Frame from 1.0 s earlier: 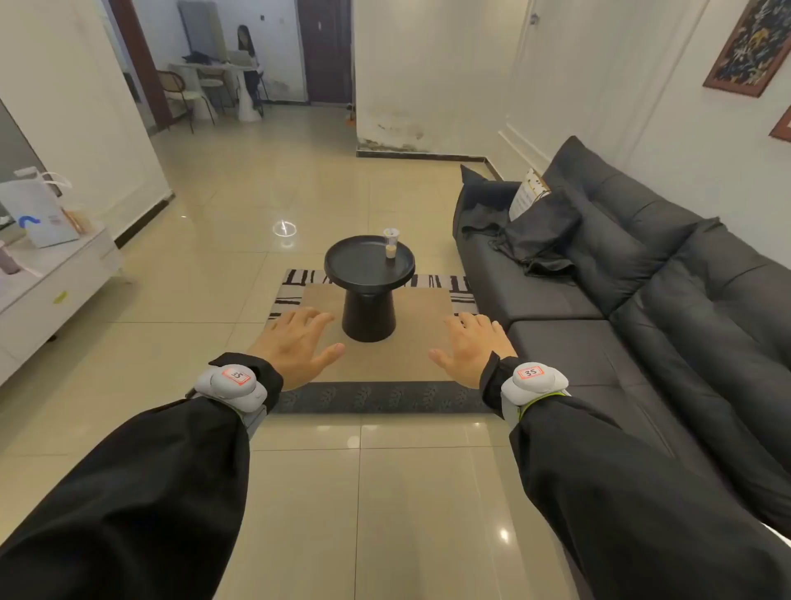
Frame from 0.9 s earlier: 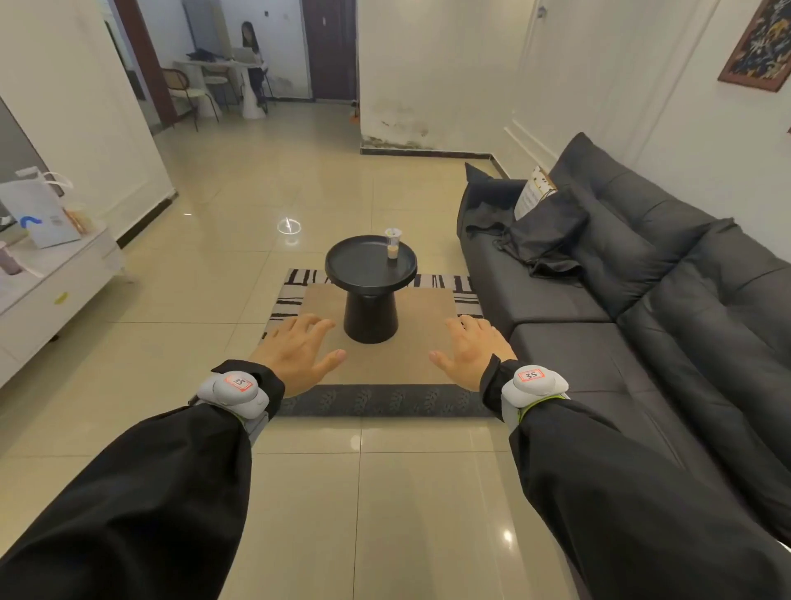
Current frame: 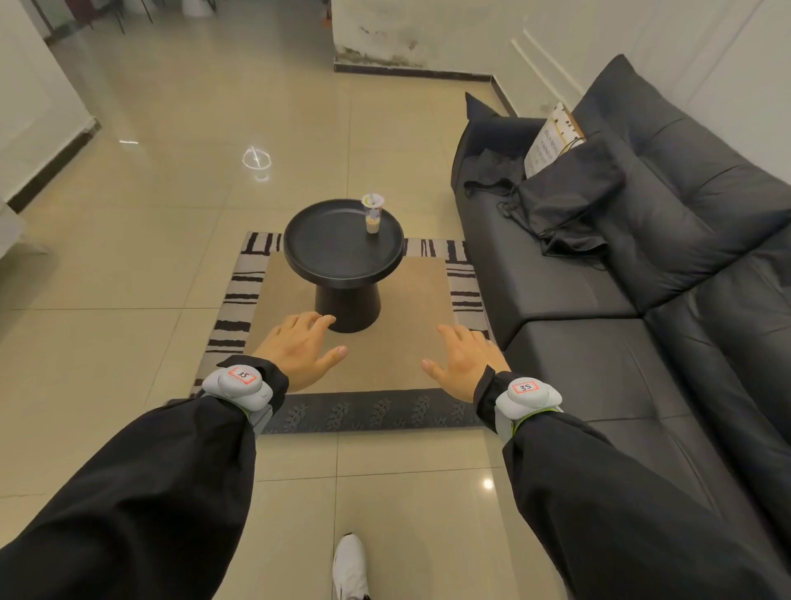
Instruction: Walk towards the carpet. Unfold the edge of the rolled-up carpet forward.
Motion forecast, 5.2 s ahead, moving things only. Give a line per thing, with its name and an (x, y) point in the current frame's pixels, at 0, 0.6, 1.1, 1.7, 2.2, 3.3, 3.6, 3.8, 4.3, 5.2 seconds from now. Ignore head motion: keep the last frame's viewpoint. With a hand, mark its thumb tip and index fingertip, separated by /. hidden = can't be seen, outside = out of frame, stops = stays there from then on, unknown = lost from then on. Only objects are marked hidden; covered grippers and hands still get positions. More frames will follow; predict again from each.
beige carpet with black-and-white striped border: (361, 354) (361, 354) (361, 354) (355, 361) (355, 366) (358, 379) (355, 386) (353, 393) (346, 412) (355, 433)
left hand: (343, 348)/(329, 319) (347, 337)/(334, 318) (360, 372)/(352, 360) (358, 405)/(352, 390) (356, 439)/(355, 428) (353, 471)/(360, 440) (353, 488)/(361, 458) (352, 498)/(361, 473) (346, 542)/(358, 519) (361, 550)/(361, 517)
right hand: (423, 360)/(443, 331) (398, 339)/(411, 319) (393, 371)/(404, 360) (385, 406)/(392, 390) (383, 416)/(389, 398) (388, 471)/(389, 449) (388, 488)/(392, 464) (388, 494)/(393, 474) (394, 518)/(400, 495) (397, 560)/(400, 524)

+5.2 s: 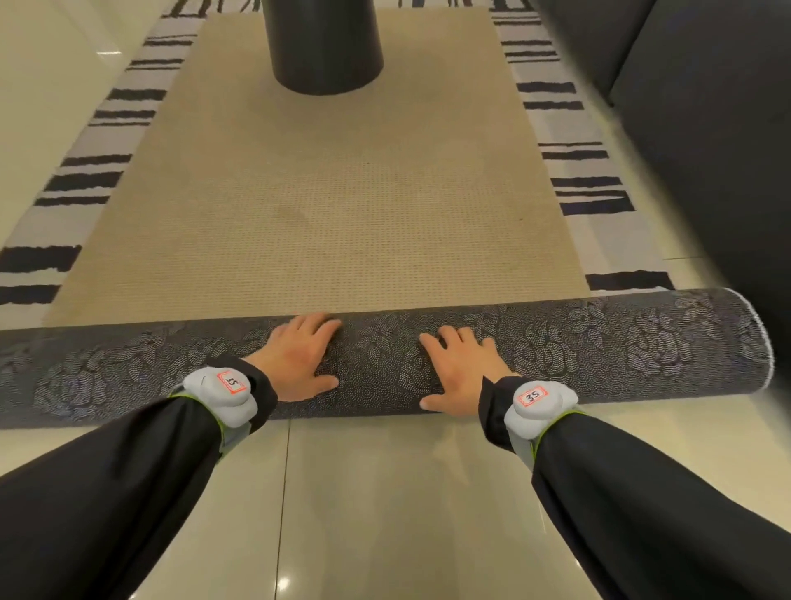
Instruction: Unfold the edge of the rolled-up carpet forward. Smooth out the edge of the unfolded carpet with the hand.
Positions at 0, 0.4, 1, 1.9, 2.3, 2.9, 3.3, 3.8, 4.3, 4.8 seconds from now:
beige carpet with black-and-white striped border: (325, 192) (316, 204) (336, 204) (279, 293) (266, 323) (296, 386) stops
left hand: (337, 381)/(337, 321) (326, 446)/(339, 396) (308, 437)/(318, 375) outside/(305, 559) outside outside outside outside outside outside
right hand: (419, 401)/(424, 336) (408, 376)/(423, 332) (401, 432)/(430, 415) (430, 598)/(436, 555) outside outside outside outside outside outside

